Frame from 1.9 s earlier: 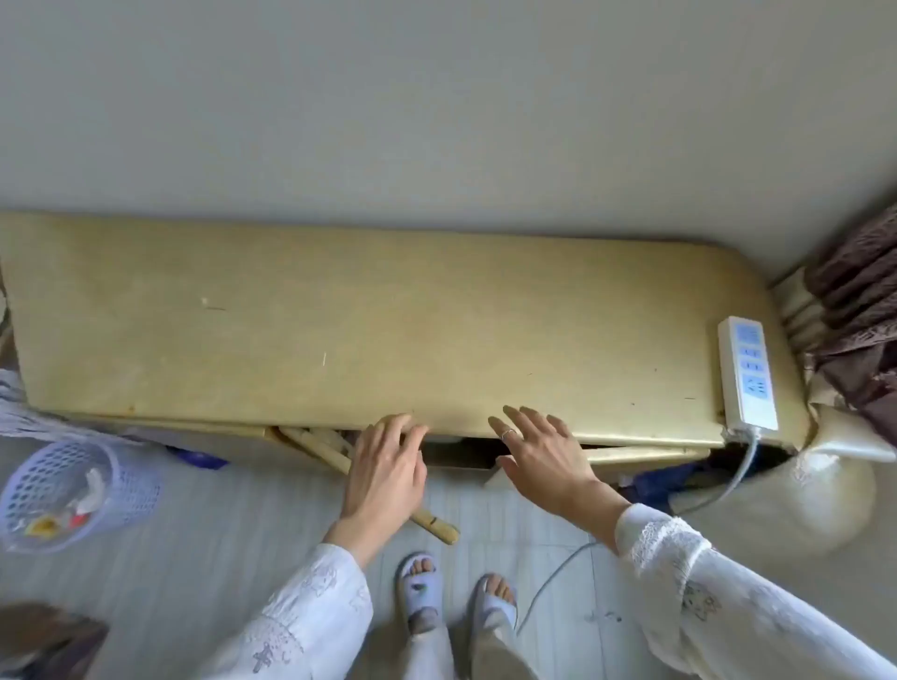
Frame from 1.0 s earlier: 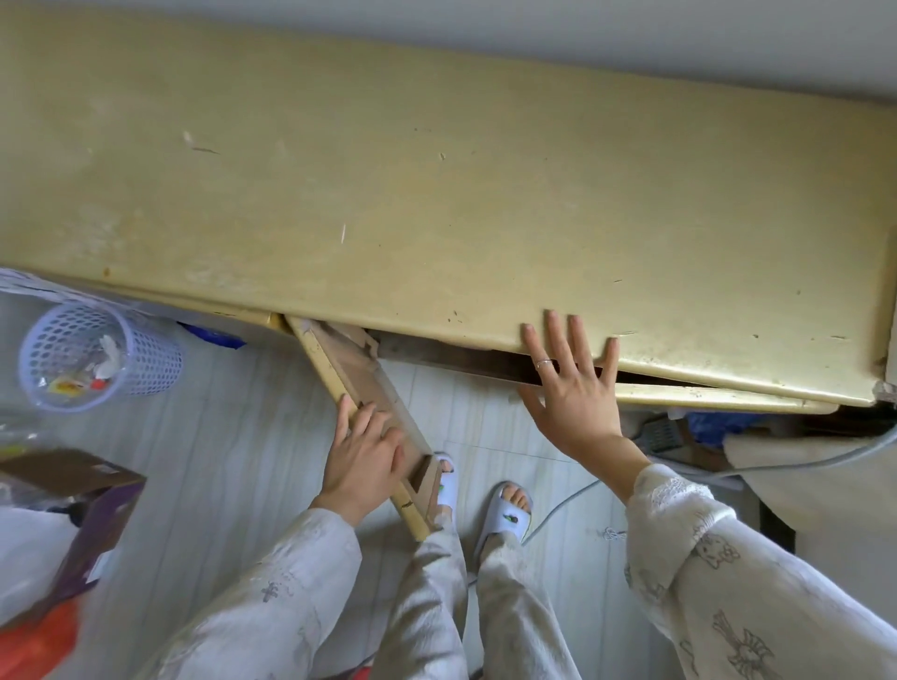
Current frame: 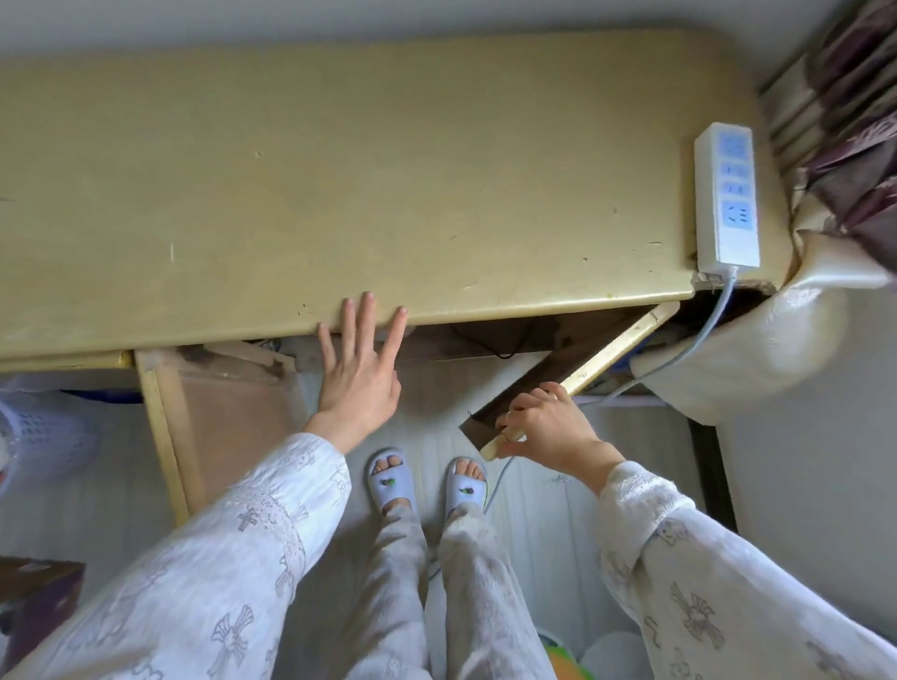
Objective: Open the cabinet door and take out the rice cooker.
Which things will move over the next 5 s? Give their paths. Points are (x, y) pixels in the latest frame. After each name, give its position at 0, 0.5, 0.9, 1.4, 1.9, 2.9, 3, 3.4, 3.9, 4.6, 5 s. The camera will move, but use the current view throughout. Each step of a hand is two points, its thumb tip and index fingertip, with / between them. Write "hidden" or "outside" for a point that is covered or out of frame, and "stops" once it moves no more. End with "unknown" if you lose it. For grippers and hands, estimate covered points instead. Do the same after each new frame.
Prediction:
wooden cabinet door: (575, 376) (583, 410) (593, 413) (608, 361) stops
white rice cooker: hidden hidden hidden (369, 326) (369, 326) (369, 326) (369, 326) (369, 326) (368, 317) (369, 304) (374, 330)
black power cord: (498, 351) (498, 351) (498, 351) (498, 351) (498, 351) (484, 331) (476, 330) (401, 289) (375, 315) (362, 288) (364, 318)
left hand: (391, 369)/(398, 304) (419, 371)/(428, 310) (406, 382)/(425, 321) (377, 408)/(388, 379) (363, 347)/(358, 321) (382, 337)/(368, 312) (383, 341)/(369, 312) (342, 324)/(332, 306) (326, 316)/(315, 300) (332, 293)/(333, 285) (337, 323)/(331, 312)
right hand: (492, 446)/(496, 419) (579, 438)/(580, 436) (588, 438)/(592, 439) (477, 398)/(484, 385) (442, 347)/(448, 341) (460, 323)/(463, 313) (460, 316)/(463, 307) (402, 300)/(387, 284) (345, 321)/(338, 292) (392, 284)/(400, 277) (400, 313)/(405, 303)

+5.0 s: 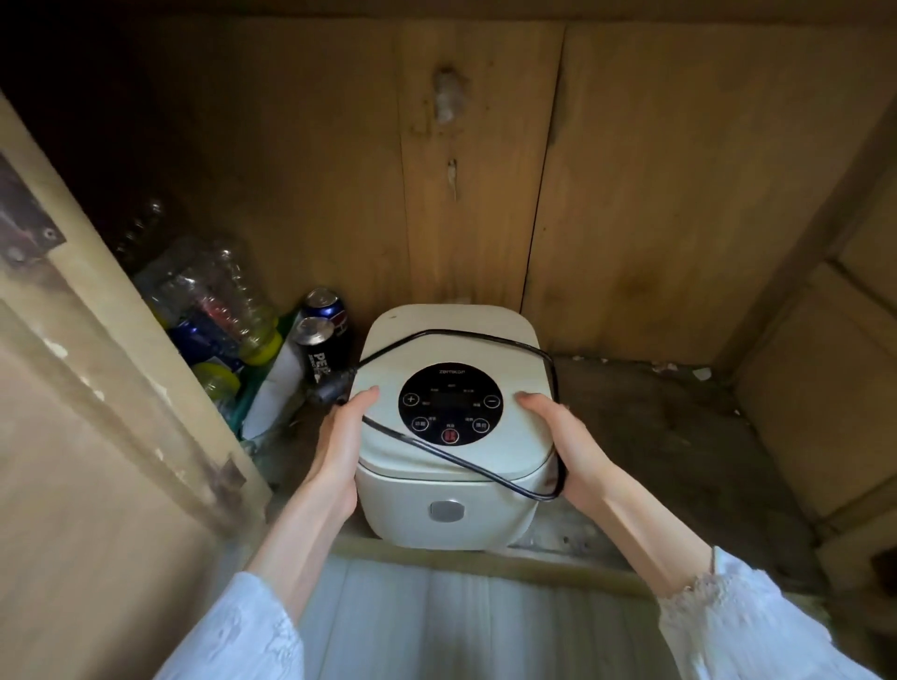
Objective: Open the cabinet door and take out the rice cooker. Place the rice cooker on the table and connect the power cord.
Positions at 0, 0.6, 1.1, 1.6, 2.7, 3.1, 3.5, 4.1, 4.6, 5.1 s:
white rice cooker: (450, 425) (452, 446) (431, 504) outside hidden outside outside outside outside outside
black power cord: (455, 334) (467, 360) (363, 122) hidden hidden hidden hidden hidden hidden hidden
left hand: (383, 389)/(375, 390) (380, 398)/(392, 399) (334, 452)/(349, 457) unknown
right hand: (511, 396)/(514, 400) (513, 395)/(507, 397) (508, 438)/(502, 449) unknown

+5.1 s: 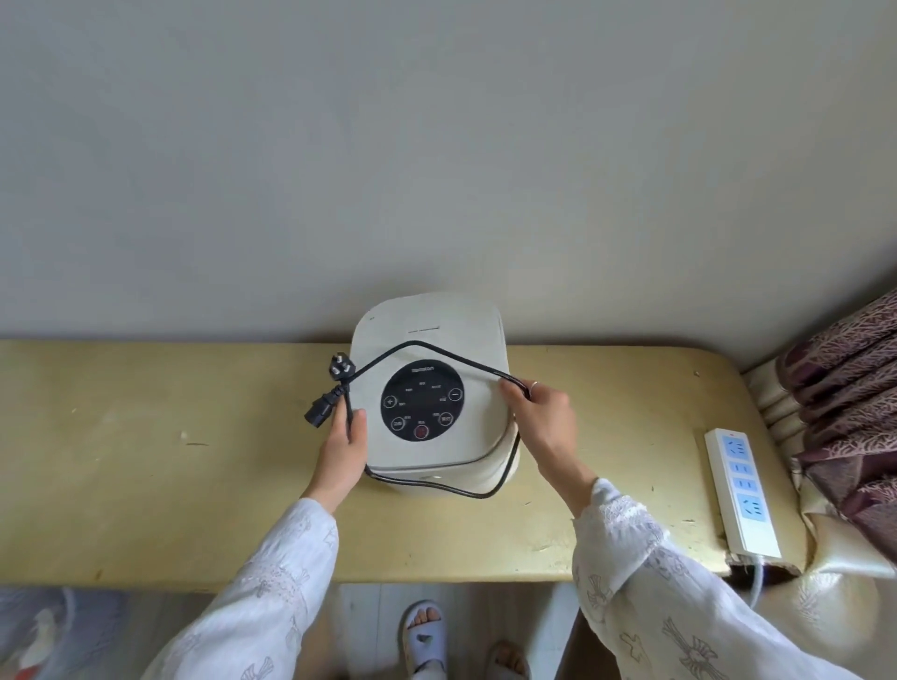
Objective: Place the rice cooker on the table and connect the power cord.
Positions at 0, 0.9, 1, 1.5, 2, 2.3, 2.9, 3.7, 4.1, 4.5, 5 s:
white rice cooker: (432, 393) (363, 397) (352, 401) (323, 413) (328, 425) stops
black power cord: (446, 352) (345, 339) (335, 342) (318, 327) (434, 230) (457, 185) (444, 179) (436, 204) (448, 212) (449, 224) (448, 228)
left hand: (362, 408)/(351, 385) (302, 387)/(273, 364) (285, 392)/(259, 372) (233, 401)/(213, 384) (320, 313)/(334, 335) (370, 296)/(378, 288) (368, 283)/(374, 278) (369, 299)/(347, 311) (366, 314)/(361, 310) stops
right hand: (504, 379)/(497, 391) (371, 340)/(359, 334) (358, 342)/(348, 338) (318, 339)/(315, 338) (478, 260)/(469, 264) (512, 300)/(497, 295) (511, 274)/(498, 274) (475, 285)/(468, 286) (477, 290)/(464, 291) (452, 320)/(439, 327) (449, 324)/(436, 328)

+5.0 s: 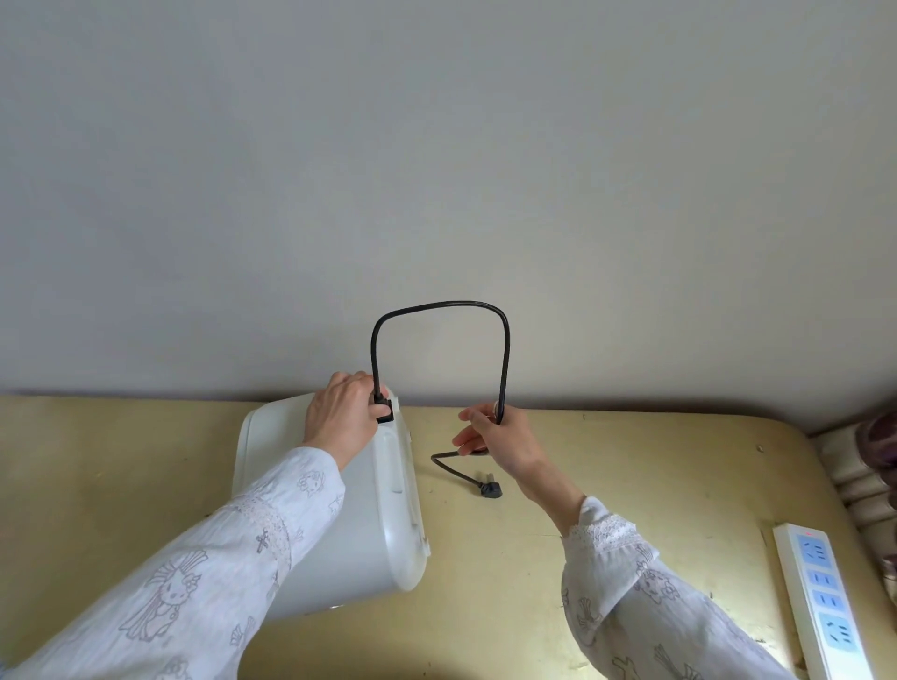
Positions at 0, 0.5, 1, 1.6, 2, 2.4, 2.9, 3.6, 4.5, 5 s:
white rice cooker: (343, 508) (339, 497) (344, 491) (363, 481) (414, 469) (414, 469) (377, 458) (397, 466) (373, 447) (344, 433)
black power cord: (474, 303) (476, 291) (467, 281) (470, 286) (470, 286) (470, 286) (470, 286) (592, 375) (590, 489) (651, 491)
left hand: (377, 397)/(380, 389) (379, 416)/(379, 403) (283, 446)/(236, 436) (303, 456)/(273, 427) (412, 456)/(385, 385) (460, 461)/(442, 394) (449, 453)/(441, 394) (496, 477)/(498, 433) (488, 478)/(493, 432) (524, 481)/(526, 437)
right hand: (475, 415)/(460, 418) (493, 416)/(501, 400) (436, 437)/(437, 465) (377, 485)/(410, 432) (477, 488)/(484, 477) (510, 486)/(498, 486) (472, 481)/(459, 476) (523, 505)/(534, 492) (724, 542)/(726, 539) (885, 539)/(886, 537)

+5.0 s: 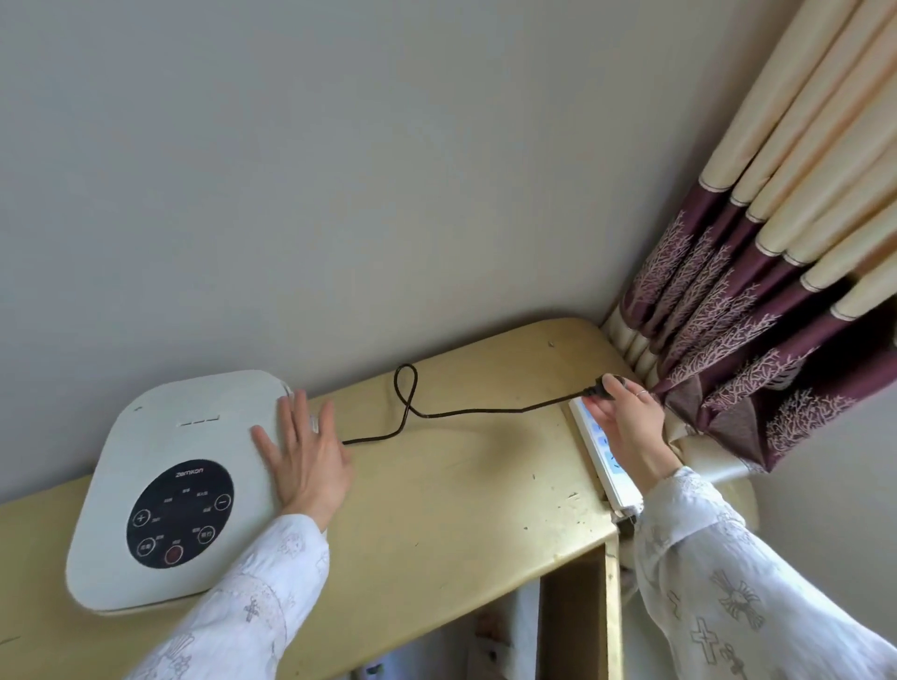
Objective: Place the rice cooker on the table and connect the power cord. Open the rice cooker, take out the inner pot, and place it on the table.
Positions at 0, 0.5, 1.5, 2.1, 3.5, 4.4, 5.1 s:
white rice cooker: (182, 491) (182, 491) (182, 491) (182, 491) (182, 491) (291, 453) (289, 454)
black power cord: (428, 412) (448, 406) (442, 404) (439, 402) (423, 413) stops
left hand: (328, 451)/(322, 410) (555, 419)/(559, 380) (587, 403)/(586, 391) (595, 403)/(591, 396) (398, 416)/(414, 399) (131, 529)/(124, 520) (246, 585)/(141, 557)
right hand: (602, 379)/(607, 377) (589, 376)/(594, 381) (596, 448)/(621, 428) (598, 447)/(622, 426) (457, 448)/(462, 430) (274, 488)/(275, 451) (318, 543)/(286, 483)

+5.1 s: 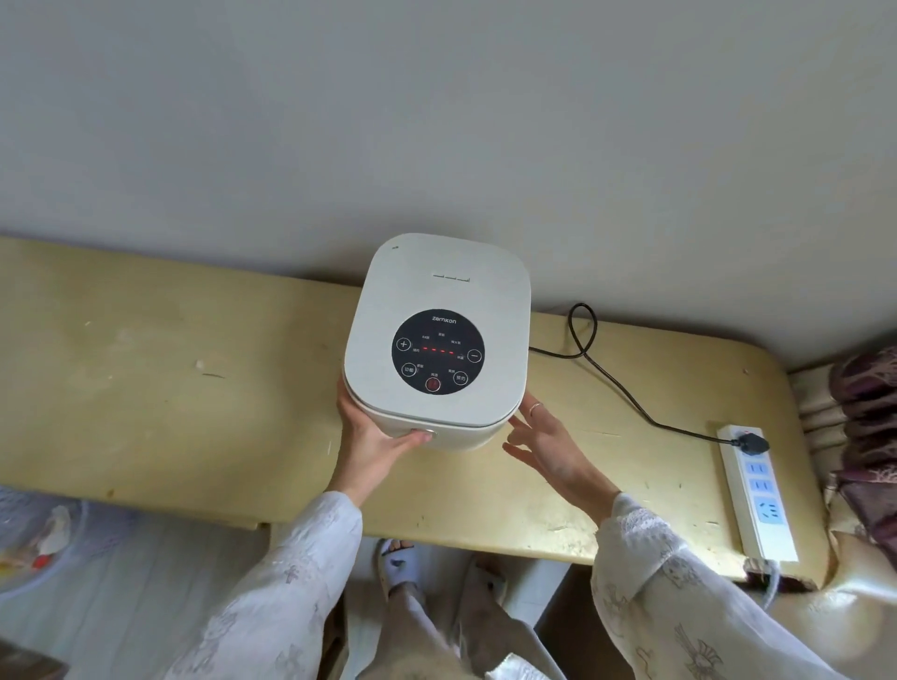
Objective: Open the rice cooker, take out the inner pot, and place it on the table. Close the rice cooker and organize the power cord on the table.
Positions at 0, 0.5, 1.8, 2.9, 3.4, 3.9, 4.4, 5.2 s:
black and copper inner pot with paddle: hidden (436, 379) (441, 324) (301, 315) (234, 343) (279, 304) stops
left hand: (433, 439)/(356, 371) (436, 433)/(361, 369) (361, 379)/(341, 346) (205, 330)/(213, 348) (198, 389)/(207, 387) (244, 345)/(256, 344) (267, 281)/(271, 263) (342, 355)/(334, 325)
right hand: (511, 440)/(499, 375) (517, 440)/(502, 382) (507, 358)/(497, 348) (371, 329)/(380, 335) (329, 371)/(347, 326) (343, 372)/(344, 330) (513, 284)/(502, 295) (485, 401)/(497, 402)

